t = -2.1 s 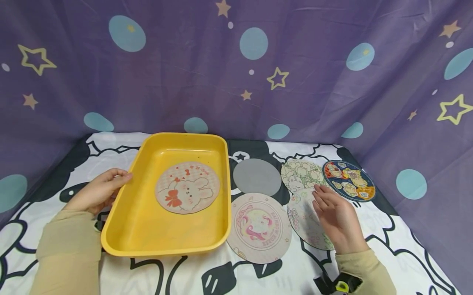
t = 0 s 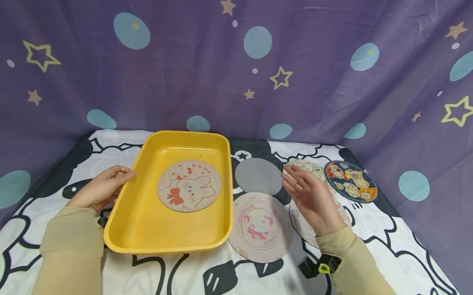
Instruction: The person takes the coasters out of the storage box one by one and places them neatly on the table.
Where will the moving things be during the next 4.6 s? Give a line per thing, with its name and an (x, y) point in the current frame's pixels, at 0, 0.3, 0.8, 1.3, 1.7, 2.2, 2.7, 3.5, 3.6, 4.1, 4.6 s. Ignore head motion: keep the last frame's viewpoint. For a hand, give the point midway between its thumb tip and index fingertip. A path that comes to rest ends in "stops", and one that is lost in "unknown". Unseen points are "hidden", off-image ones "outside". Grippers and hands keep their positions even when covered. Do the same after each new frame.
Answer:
right hand: (290, 168) (282, 167) (265, 165) (251, 161) (241, 157) (232, 153) (219, 149) (208, 149) (207, 149) stops

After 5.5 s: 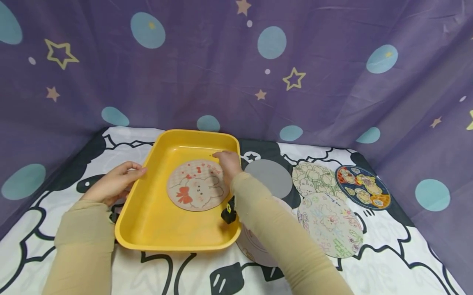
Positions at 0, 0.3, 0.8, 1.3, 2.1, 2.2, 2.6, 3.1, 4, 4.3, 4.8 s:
right hand: (213, 152) (213, 153) (209, 157) (208, 160) (207, 159) (208, 159) (209, 158) (208, 162) (204, 165) (201, 170) (196, 175)

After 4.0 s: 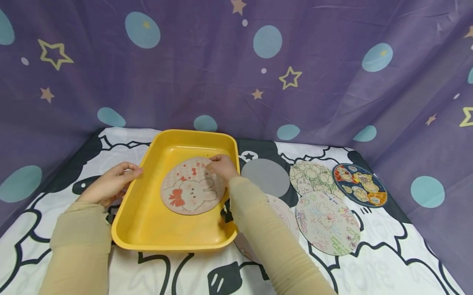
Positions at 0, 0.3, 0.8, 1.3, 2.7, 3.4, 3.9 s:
pink bunny coaster: (193, 186) (191, 187) (189, 189) (187, 189) (184, 181) (186, 162) (192, 150)
right hand: (202, 165) (198, 170) (193, 175) (192, 177) (190, 167) (198, 154) (206, 145)

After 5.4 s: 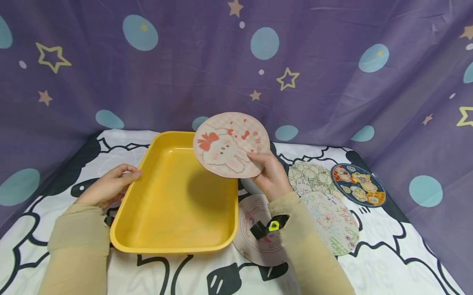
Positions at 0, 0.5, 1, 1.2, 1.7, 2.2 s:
pink bunny coaster: (231, 145) (245, 149) (263, 154) (276, 158) (295, 165) hidden
right hand: (245, 147) (258, 151) (277, 156) (288, 160) (307, 168) unknown

